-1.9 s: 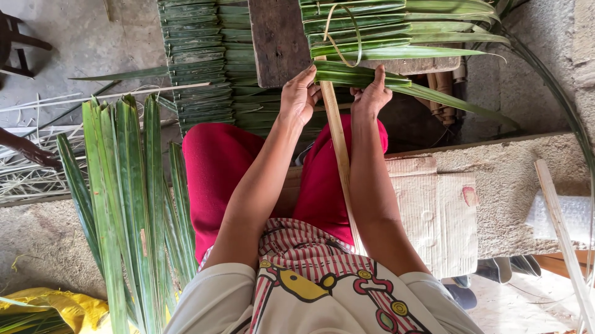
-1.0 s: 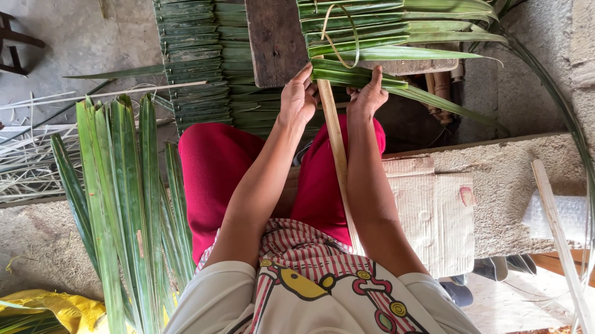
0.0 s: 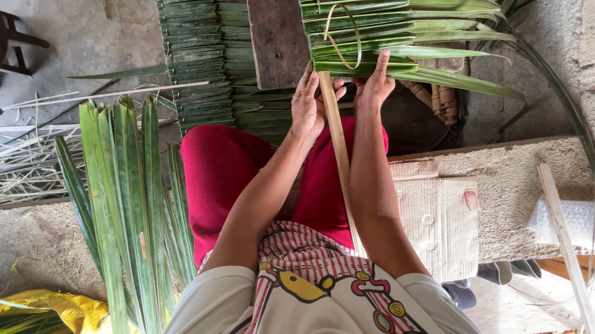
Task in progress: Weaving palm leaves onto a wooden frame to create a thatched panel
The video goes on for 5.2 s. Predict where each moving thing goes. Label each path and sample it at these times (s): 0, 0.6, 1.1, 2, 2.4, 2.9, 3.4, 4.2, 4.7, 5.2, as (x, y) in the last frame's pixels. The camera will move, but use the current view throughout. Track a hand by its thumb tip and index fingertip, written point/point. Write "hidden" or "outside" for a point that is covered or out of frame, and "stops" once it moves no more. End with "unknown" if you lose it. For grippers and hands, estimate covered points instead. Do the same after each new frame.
palm thatch panel on a wooden slat: (374, 26) (373, 24) (373, 24) (373, 28) (373, 27) (375, 23) (375, 17) (385, 12) stops
long green palm leaf: (389, 69) (389, 66) (389, 63) (387, 59) (387, 59) (389, 56) (388, 56) (400, 50) stops
thin pale binding strip: (359, 40) (359, 40) (359, 40) (359, 40) (359, 40) (359, 40) (352, 35) (367, 25) (362, 22) (365, 19)
left hand: (315, 73)/(313, 61) (311, 71)/(311, 59) (308, 69)/(306, 61) (318, 56)/(300, 78) (321, 57)/(295, 71) (324, 56)/(316, 71) (326, 29)/(321, 28) (305, 32)/(310, 31) (321, 77)/(321, 78) (322, 59)/(326, 59)
right hand: (387, 49)/(380, 69) (386, 47)/(382, 68) (386, 46)/(381, 66) (389, 42)/(376, 74) (381, 42)/(373, 71) (337, 45)/(335, 59) (336, 44)/(348, 61) (345, 40)/(350, 40) (347, 42)/(355, 50) (349, 40)/(355, 48)

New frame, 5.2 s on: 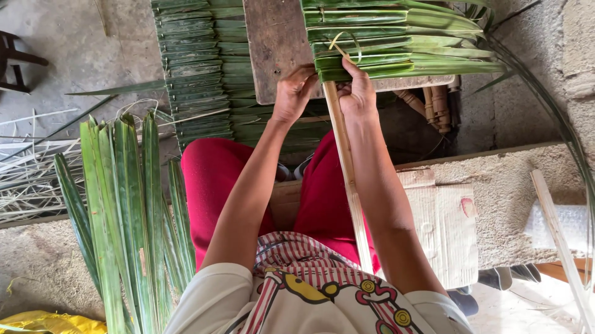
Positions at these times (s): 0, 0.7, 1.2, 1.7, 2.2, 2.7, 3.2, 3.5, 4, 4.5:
palm thatch panel on a wooden slat: (377, 33) (376, 32) (374, 34) (373, 30) (372, 20) (367, 10) (367, 5) (369, 3) outside (326, 8)
thin pale binding strip: (355, 41) (353, 40) (347, 43) (338, 42) (329, 40) (340, 139) (338, 149) (341, 147) hidden hidden
left hand: (315, 76)/(319, 75) (315, 80)/(320, 82) (319, 75)/(324, 76) (330, 63)/(322, 62) (344, 92)/(346, 92) (382, 216)/(378, 216) (386, 231)/(376, 231) (391, 232)/(384, 232) (388, 225)/(399, 221) (323, 199)/(324, 187)
right hand: (341, 57)/(347, 64) (340, 56)/(346, 65) (340, 57)/(343, 67) (337, 59)/(342, 60) (343, 56)/(348, 72) (330, 54)/(342, 68) (336, 50)/(346, 61) (334, 50)/(344, 61) (343, 100)/(326, 102) (341, 87)/(321, 90)

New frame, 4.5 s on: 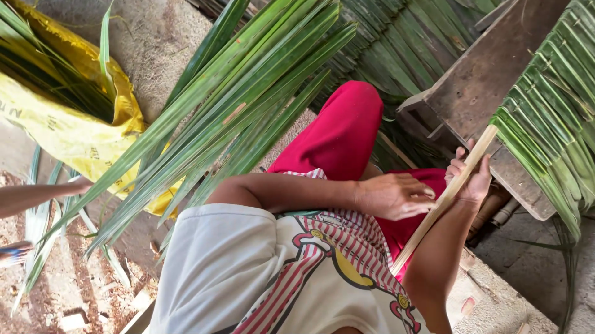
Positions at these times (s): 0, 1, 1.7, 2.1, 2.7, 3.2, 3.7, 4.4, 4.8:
palm thatch panel on a wooden slat: (558, 97) (571, 116) (567, 115) (566, 123) (562, 123) (564, 123) (539, 144) (535, 144) (533, 138)
long green palm leaf: hidden (252, 108) (238, 111) (250, 101) (360, 112) (421, 134) (431, 85) (434, 96) (432, 97)
left hand: (426, 214)/(436, 206) (307, 83)/(293, 71) (290, 60)/(287, 62) (308, 51)/(303, 49) (426, 112)/(454, 104) (481, 211)/(507, 202) (469, 152)/(496, 146) (471, 142)/(489, 130) (467, 140)/(484, 130)
right hand: (491, 152)/(472, 139) (490, 159)/(478, 154) (491, 159)/(480, 155) (492, 157)/(482, 152) (491, 158)/(483, 152) (482, 155)/(481, 148) (487, 169)/(488, 165) (514, 164)/(503, 171) (508, 154)/(498, 163)

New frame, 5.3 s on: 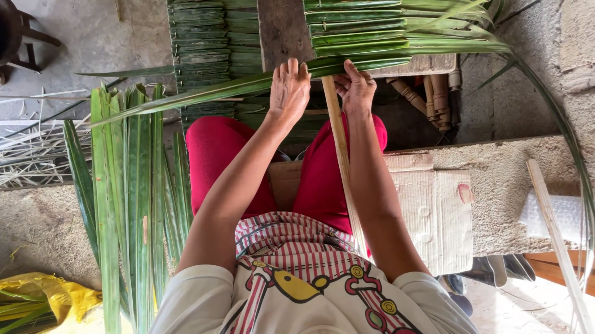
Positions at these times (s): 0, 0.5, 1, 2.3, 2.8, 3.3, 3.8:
long green palm leaf: (253, 83) (360, 69) (376, 74) (371, 75) (375, 70) (385, 56) (380, 54)
left hand: (305, 73)/(301, 68) (329, 68)/(316, 90) (329, 65)/(319, 75) (313, 65)/(315, 60) (312, 64)/(313, 58) (313, 45)/(315, 58) (318, 55)/(319, 69)
right hand: (346, 60)/(352, 71) (342, 65)/(347, 77) (348, 63)/(340, 84) (365, 63)/(362, 74) (367, 58)/(363, 70) (372, 49)/(367, 55) (364, 46)/(352, 64)

